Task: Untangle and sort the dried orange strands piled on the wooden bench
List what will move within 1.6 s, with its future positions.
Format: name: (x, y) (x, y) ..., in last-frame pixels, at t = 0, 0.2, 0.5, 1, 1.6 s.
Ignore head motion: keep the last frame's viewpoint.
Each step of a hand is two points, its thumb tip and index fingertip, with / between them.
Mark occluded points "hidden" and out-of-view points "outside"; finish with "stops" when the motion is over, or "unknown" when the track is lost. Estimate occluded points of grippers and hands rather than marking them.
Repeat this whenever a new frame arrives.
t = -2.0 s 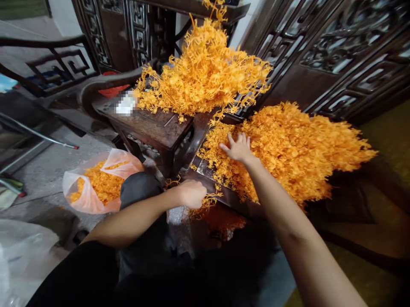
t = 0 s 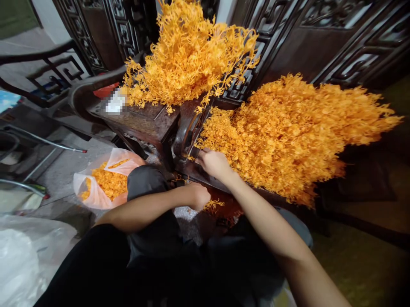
thin stripped orange stems: (213, 205) (216, 204) (221, 204) (226, 205) (222, 228)
right hand: (196, 159)/(198, 153) (188, 160)/(191, 154) (211, 139)/(213, 135) (218, 172)/(217, 171) (214, 218)/(213, 215)

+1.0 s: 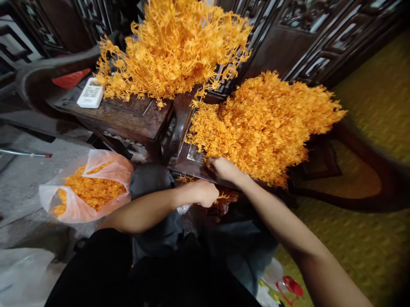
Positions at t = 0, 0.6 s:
thin stripped orange stems: (222, 197) (224, 220)
left hand: (209, 203)/(207, 201) (217, 222)/(217, 217)
right hand: (210, 166)/(209, 165) (217, 213)/(214, 209)

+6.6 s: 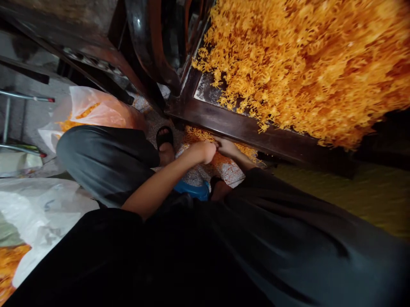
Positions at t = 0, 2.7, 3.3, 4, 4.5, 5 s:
left hand: (207, 157)/(210, 150) (212, 149)/(215, 136) (213, 152)/(215, 143) (92, 201)/(128, 162) unknown
right hand: (213, 145)/(210, 137) (230, 163)/(227, 159) unknown

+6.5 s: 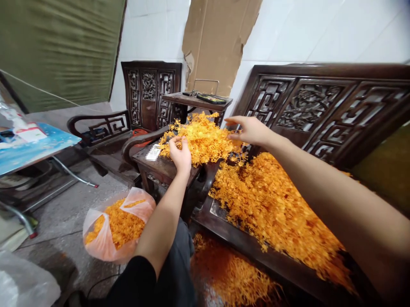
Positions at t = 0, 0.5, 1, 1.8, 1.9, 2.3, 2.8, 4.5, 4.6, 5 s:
tangled bunch of orange sprigs: hidden hidden (227, 100) (302, 38) (321, 22) (322, 182) (289, 236) (293, 245) (292, 243) (281, 240)
left hand: (183, 139)/(181, 140) (197, 141)/(194, 137) (226, 153)/(226, 142) (220, 150)/(213, 145) (215, 146)/(212, 145) (287, 196)/(277, 178) (298, 238)/(287, 220) (306, 244)/(293, 250) (300, 235)/(288, 239) (293, 233)/(278, 238)
right hand: (227, 138)/(222, 123) (225, 138)/(215, 117) (234, 102)/(231, 96) unknown

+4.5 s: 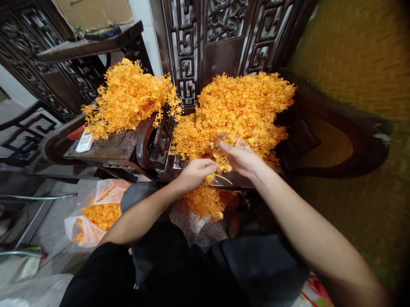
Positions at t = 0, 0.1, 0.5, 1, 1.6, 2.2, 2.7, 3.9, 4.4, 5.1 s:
tangled bunch of orange sprigs: (215, 171) (213, 169) (206, 171) (193, 154) (183, 144) (182, 145) (195, 143) (183, 151) (184, 161) (177, 161)
left hand: (221, 166)/(217, 173) (216, 160)/(213, 167) (211, 161)/(206, 170) (206, 155)/(199, 165) (193, 146)/(187, 157) (192, 148)/(186, 159) (204, 151)/(203, 158) (191, 165)/(191, 170) (194, 173)/(192, 177) (189, 175)/(189, 179)

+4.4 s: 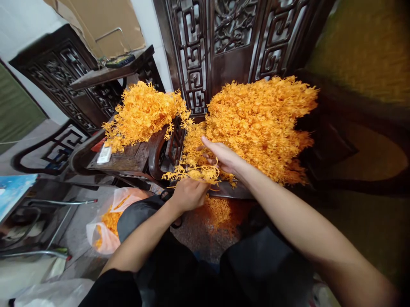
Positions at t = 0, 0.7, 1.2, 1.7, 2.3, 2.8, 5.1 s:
tangled bunch of orange sprigs: (195, 173) (188, 174) (191, 167) (193, 165) (203, 165) (224, 188) (182, 172)
left hand: (206, 186)/(204, 190) (201, 188)/(201, 192) (198, 185)/(197, 187) (205, 182)/(202, 188) (216, 184)/(211, 189) (224, 200)/(219, 207) (190, 181)/(189, 186)
right hand: (200, 135)/(198, 151) (185, 164)/(181, 170) (212, 138)/(211, 134) (210, 137)/(190, 152) (222, 129)/(220, 147) unknown

